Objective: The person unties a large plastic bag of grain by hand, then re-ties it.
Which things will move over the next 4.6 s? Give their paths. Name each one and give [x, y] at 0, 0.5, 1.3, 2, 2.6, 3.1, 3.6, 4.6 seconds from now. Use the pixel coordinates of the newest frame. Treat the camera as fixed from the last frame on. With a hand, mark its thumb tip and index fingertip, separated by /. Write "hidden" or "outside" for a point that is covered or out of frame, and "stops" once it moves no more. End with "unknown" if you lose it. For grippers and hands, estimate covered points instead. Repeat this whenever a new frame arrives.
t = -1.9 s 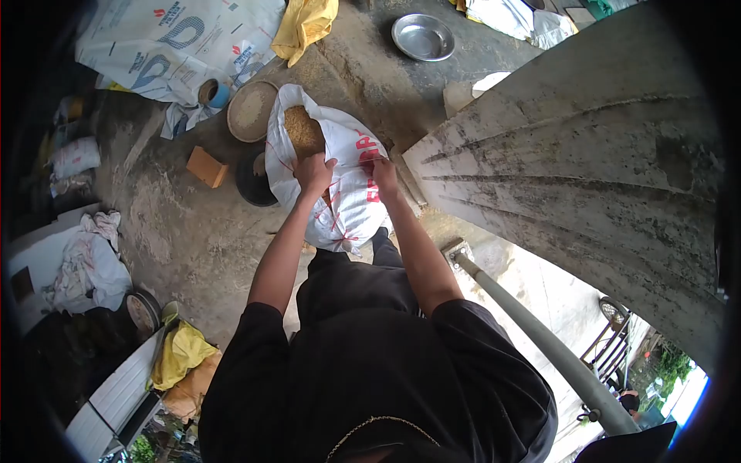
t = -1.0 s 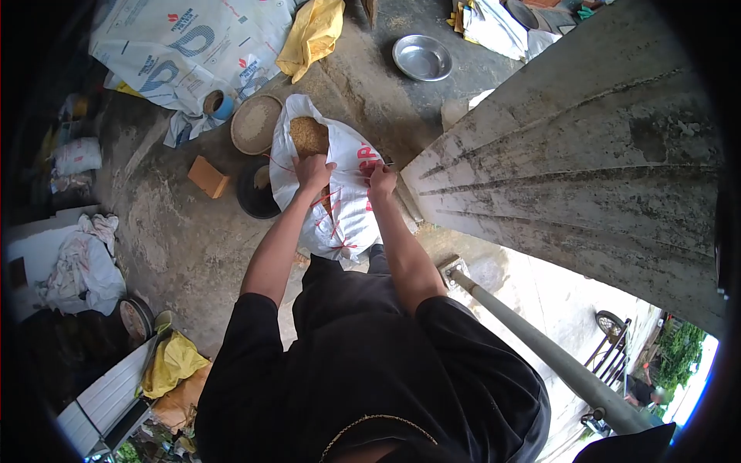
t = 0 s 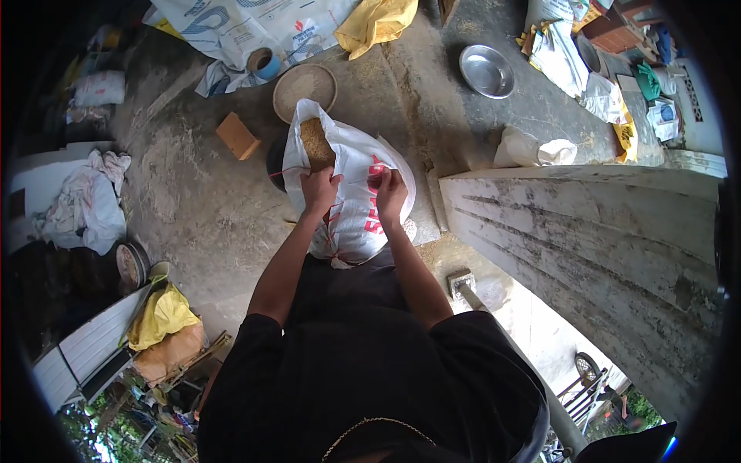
white grain sack with red lettering: [345, 185] [345, 179] [352, 176] [355, 176] [357, 179] [359, 184] [360, 184] [367, 181]
red plastic string: [292, 170] [319, 163] [361, 182] [359, 185] [359, 185] [369, 192] [370, 190] [397, 179]
thin sack needle: hidden hidden hidden [336, 163] [334, 167] [346, 166] [345, 171] [364, 154]
left hand: [342, 177]/[333, 177] [367, 180]/[369, 175] [361, 171]/[363, 170] [346, 167]/[350, 170] [348, 174]/[352, 176] [362, 177]/[366, 177] [360, 177]/[363, 176] [377, 167]/[381, 171]
right hand: [387, 170]/[380, 179] [385, 160]/[383, 169] [368, 186]/[371, 179] [366, 187]/[374, 180] [372, 187]/[371, 183] [378, 189]/[377, 185] [379, 189]/[380, 184] [413, 163]/[408, 175]

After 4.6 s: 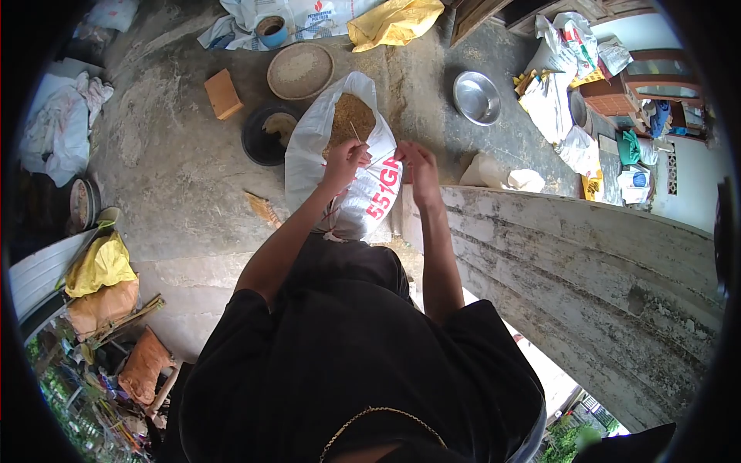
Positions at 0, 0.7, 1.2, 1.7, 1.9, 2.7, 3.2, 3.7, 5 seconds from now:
white grain sack with red lettering: [345, 160] [345, 160] [346, 158] [343, 160] [342, 158] [350, 158] [353, 159] [354, 158] [368, 171]
red plastic string: [382, 161] [400, 159] [341, 177] [332, 178] [328, 177] [327, 177] [329, 180] [330, 179] [315, 181]
thin sack needle: [355, 132] [357, 129] [309, 154] [315, 159] [308, 156] hidden hidden hidden hidden
left hand: [364, 146]/[366, 152] [373, 140]/[375, 145] [317, 153]/[315, 146] [317, 160]/[317, 158] [312, 157]/[312, 154] [319, 153]/[319, 152] [322, 154]/[323, 154] [325, 151]/[323, 153] [339, 169]/[338, 168]
right hand: [403, 147]/[396, 157] [433, 164]/[439, 145] [374, 139]/[368, 142] [332, 142]/[336, 148] [321, 145]/[324, 152] [342, 144]/[344, 143] [342, 147]/[345, 145] [340, 142]/[342, 142] [371, 148]/[369, 147]

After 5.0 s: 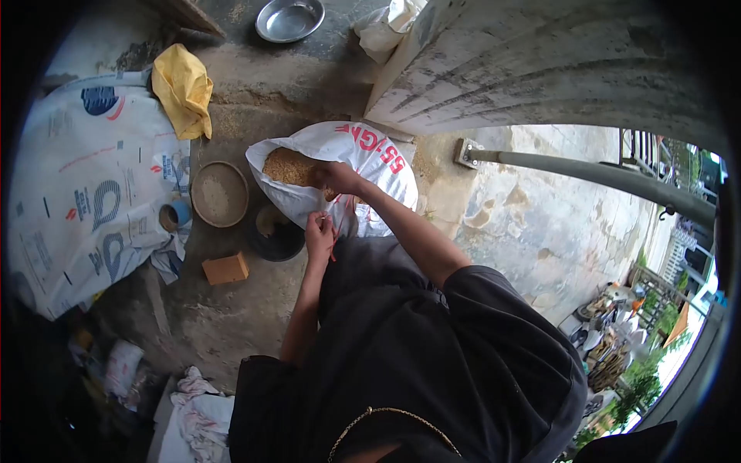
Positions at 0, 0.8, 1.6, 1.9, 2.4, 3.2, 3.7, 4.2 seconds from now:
white grain sack with red lettering: [338, 176] [337, 175] [355, 189] [354, 184] [350, 184] [349, 184] [342, 188] [343, 190]
red plastic string: [333, 241] [314, 221] [314, 211] [316, 206] [319, 199] [311, 198] [316, 199] [336, 192]
left hand: [328, 215]/[327, 214] [312, 207]/[315, 207] [303, 202]/[303, 187] [305, 209]/[308, 192] [310, 208]/[309, 196] [308, 211]/[302, 202] [307, 218]/[301, 214] [315, 212]/[305, 210]
right hand: [316, 177]/[314, 176] [322, 176]/[324, 173] [324, 168]/[325, 162] [340, 165]/[337, 168] [337, 165]/[332, 172] [316, 175]/[316, 175] [329, 164]/[326, 173] [359, 160]/[351, 166]

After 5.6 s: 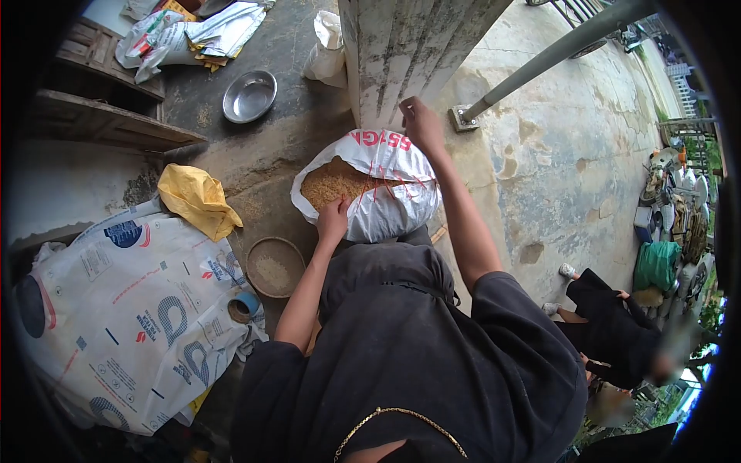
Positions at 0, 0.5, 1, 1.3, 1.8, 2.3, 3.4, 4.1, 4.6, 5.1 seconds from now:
red plastic string: [370, 176] [361, 193] [364, 199] [365, 193] [371, 193] [369, 191] [374, 191] [388, 184] [382, 183] [380, 172]
left hand: [347, 200]/[345, 204] [340, 215]/[341, 213] [404, 182]/[396, 183] [392, 176]/[389, 183] [407, 198]/[405, 203] [407, 195]/[405, 199] [419, 200]/[416, 202] [387, 174]/[387, 176] [385, 195]/[386, 198] [381, 174]/[383, 177]
right hand: [404, 107]/[406, 107] [380, 140]/[382, 137] [419, 187]/[424, 184] [415, 184]/[416, 182] [412, 186]/[417, 185] [419, 195]/[414, 179] [414, 182]/[415, 176] [412, 200]/[411, 197] [405, 185]/[406, 189] [398, 193]/[402, 186]

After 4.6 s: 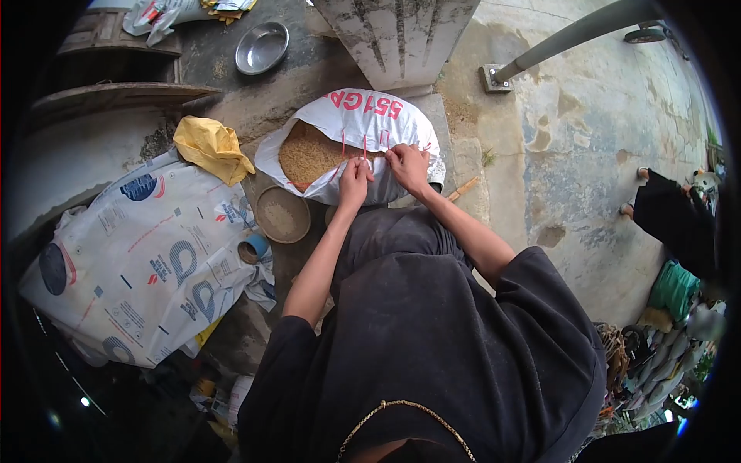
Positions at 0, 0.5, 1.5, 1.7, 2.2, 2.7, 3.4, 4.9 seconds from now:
red plastic string: [364, 148] [356, 139] [340, 141] [351, 154] [347, 140] [343, 159] [342, 179] [336, 153]
left hand: [366, 162]/[368, 164] [352, 143]/[354, 146] [361, 160]/[359, 152] [341, 140]/[343, 137] [363, 154]/[354, 149] [377, 191]/[380, 182] [349, 209]/[354, 210] [325, 168]/[329, 170]
right hand: [388, 153]/[390, 156] [378, 161]/[383, 154] [376, 144]/[378, 138] [377, 146]/[378, 138] [380, 144]/[379, 136] [378, 143]/[380, 137] [379, 150]/[383, 145] [347, 191]/[350, 192]

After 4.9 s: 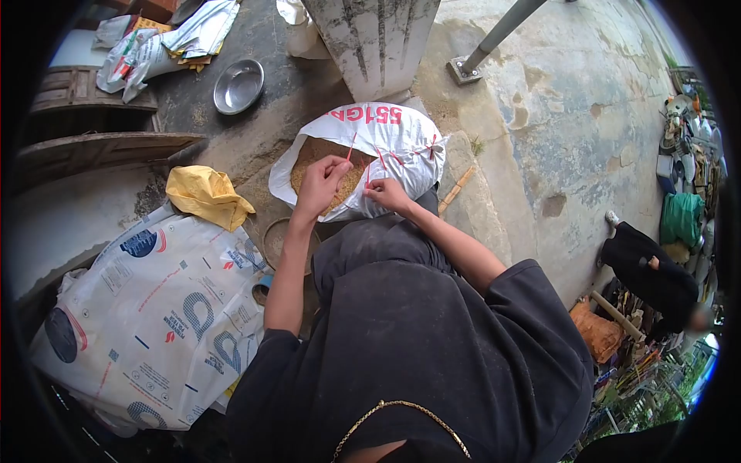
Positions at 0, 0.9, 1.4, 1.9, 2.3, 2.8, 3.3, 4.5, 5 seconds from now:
red plastic string: [350, 155] [356, 201] [353, 184] [351, 170] [340, 150] [305, 95] [375, 153] [397, 198] [478, 188]
left hand: [347, 165]/[351, 167] [346, 253]/[346, 251] [345, 164]/[346, 168] [353, 174]/[350, 162] [336, 151]/[338, 144] [298, 119]/[289, 102] [368, 186]/[361, 176] [377, 184]/[370, 173] [371, 179]/[367, 174]
right hand: [364, 194]/[366, 197] [352, 182]/[349, 189] [350, 187]/[349, 195] [347, 194]/[345, 201] [350, 208]/[344, 206] [354, 210]/[352, 208] [373, 170]/[375, 169] [424, 245]/[409, 241] [584, 234]/[568, 215]

